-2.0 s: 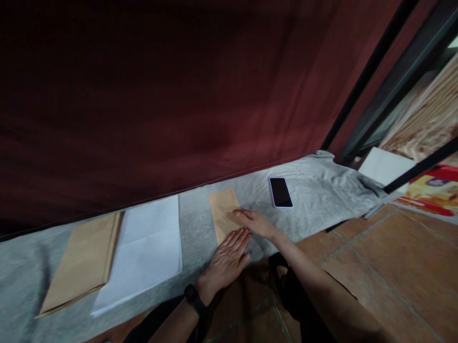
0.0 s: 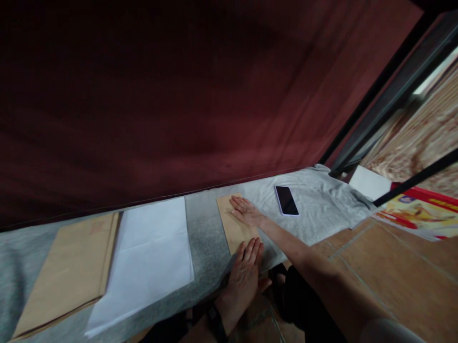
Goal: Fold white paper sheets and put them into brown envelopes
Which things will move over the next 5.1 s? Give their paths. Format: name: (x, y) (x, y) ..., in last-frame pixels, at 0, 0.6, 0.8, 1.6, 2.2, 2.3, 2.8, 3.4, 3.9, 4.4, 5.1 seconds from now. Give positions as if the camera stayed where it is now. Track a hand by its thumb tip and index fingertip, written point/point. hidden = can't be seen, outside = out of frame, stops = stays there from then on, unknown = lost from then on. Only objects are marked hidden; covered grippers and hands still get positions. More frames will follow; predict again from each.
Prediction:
small brown envelope: (238, 222) (237, 221) (236, 222) (236, 220) (255, 199) (258, 200) (260, 205) stops
white paper sheet: (152, 244) (152, 244) (152, 244) (152, 244) (152, 244) (152, 244) (152, 244) (152, 244) (152, 244) (154, 245) (177, 236)
left hand: (269, 279)/(264, 246) (269, 281)/(262, 252) (263, 279)/(263, 255) (235, 239)/(232, 228) (251, 231)/(248, 222) (252, 231)/(249, 222) (252, 233)/(252, 229) (248, 236)/(249, 233) (201, 235)/(191, 225) (188, 236)/(178, 232) (198, 232)/(198, 230)
right hand: (233, 213)/(229, 202) (241, 240)/(234, 227) (248, 249)/(239, 239) (257, 237)/(255, 234) (272, 218)/(273, 214) (275, 216)/(275, 214) (280, 220)/(277, 213) (280, 220)/(279, 217) (255, 232)/(252, 222) (255, 231)/(250, 224) (247, 232)/(241, 226)

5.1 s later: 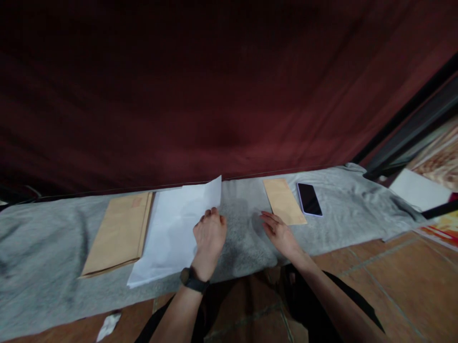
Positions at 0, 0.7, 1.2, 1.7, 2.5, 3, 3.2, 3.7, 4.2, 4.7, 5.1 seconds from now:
white paper sheet: (200, 218) (244, 221) stops
left hand: (218, 217)/(218, 215) (239, 212)/(238, 208) (242, 221)/(241, 209) (237, 225)/(231, 210) (243, 244)/(241, 225) (238, 230)/(231, 216) (240, 214)/(238, 200) (235, 208)/(232, 196) (231, 206)/(226, 194) (234, 213)/(228, 201) (231, 219)/(227, 204)
right hand: (264, 224)/(258, 218) (264, 215)/(263, 206) (258, 212)/(254, 203) (249, 224)/(251, 209) (245, 246)/(245, 225) (255, 235)/(255, 219) (251, 215)/(249, 204) (242, 205)/(241, 196) (247, 202)/(250, 192) (246, 210)/(247, 198) (254, 213)/(254, 200)

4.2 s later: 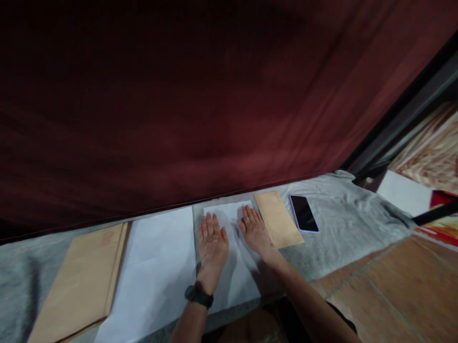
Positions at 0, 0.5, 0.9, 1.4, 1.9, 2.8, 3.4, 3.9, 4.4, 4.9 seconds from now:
white paper sheet: (235, 249) (236, 246) (237, 246) (235, 244) (234, 246) (236, 246) (235, 242) (234, 238) (232, 231) (230, 229)
left hand: (222, 231)/(215, 217) (225, 239)/(218, 224) (221, 248)/(216, 229) (234, 273)/(233, 248) (240, 288)/(242, 261) (227, 305)/(241, 282) (228, 287)/(231, 272) (220, 261)/(220, 258) (210, 244)/(205, 257) (206, 241)/(206, 249)
right hand: (239, 224)/(242, 211) (238, 234)/(239, 218) (247, 237)/(247, 221) (242, 278)/(238, 252) (252, 270)/(245, 247) (278, 269)/(254, 258) unknown

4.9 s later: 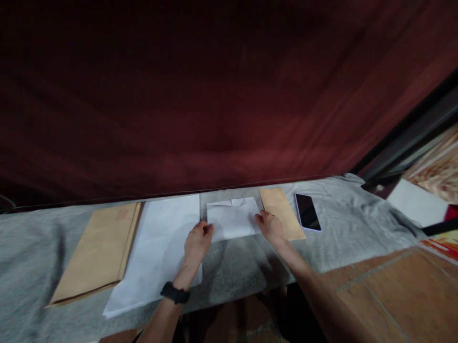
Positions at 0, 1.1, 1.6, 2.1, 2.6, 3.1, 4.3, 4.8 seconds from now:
left hand: (210, 227)/(210, 234) (211, 222)/(208, 224) (211, 222)/(208, 223) (211, 221)/(207, 221) (232, 220)/(229, 206) (232, 223)/(224, 211) (231, 240)/(231, 222) (224, 240)/(217, 224)
right hand: (258, 216)/(260, 218) (253, 216)/(254, 211) (242, 219)/(244, 208) (235, 226)/(235, 213) (238, 227)/(235, 213) (240, 225)/(239, 212) (236, 240)/(237, 221) (245, 240)/(251, 221)

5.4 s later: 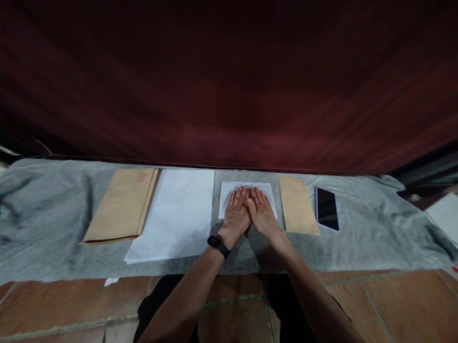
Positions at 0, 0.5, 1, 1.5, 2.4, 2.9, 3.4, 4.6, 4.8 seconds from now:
left hand: (248, 207)/(249, 192) (245, 201)/(243, 188) (234, 197)/(229, 184) (246, 197)/(246, 184) (234, 193)/(228, 181) (246, 209)/(246, 193) (241, 209)/(240, 193) (248, 223)/(252, 205) (245, 221)/(246, 204)
right hand: (249, 202)/(250, 191) (250, 199)/(252, 188) (256, 197)/(265, 187) (248, 191)/(247, 183) (253, 195)/(263, 184) (248, 202)/(249, 189) (248, 207)/(253, 193) (246, 220)/(248, 203) (250, 220)/(254, 203)

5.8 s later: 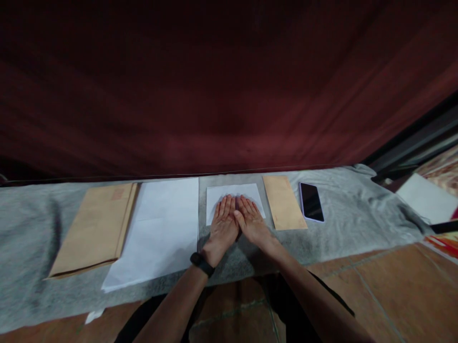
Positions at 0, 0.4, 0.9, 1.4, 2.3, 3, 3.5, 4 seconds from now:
white paper sheet: (234, 203) (234, 203) (234, 202) (233, 203) (221, 189) (233, 208) (236, 219) (237, 219)
left hand: (235, 216)/(236, 199) (231, 204)/(228, 191) (229, 207)/(222, 193) (244, 224)/(235, 204) (212, 194)/(214, 189) (226, 209)/(224, 200) unknown
right hand: (237, 213)/(238, 200) (237, 203)/(239, 193) (254, 199)/(259, 190) (255, 197)/(255, 202) (252, 191)/(250, 186) (255, 203)/(257, 213) (235, 221)/(232, 205) (243, 222)/(240, 207)

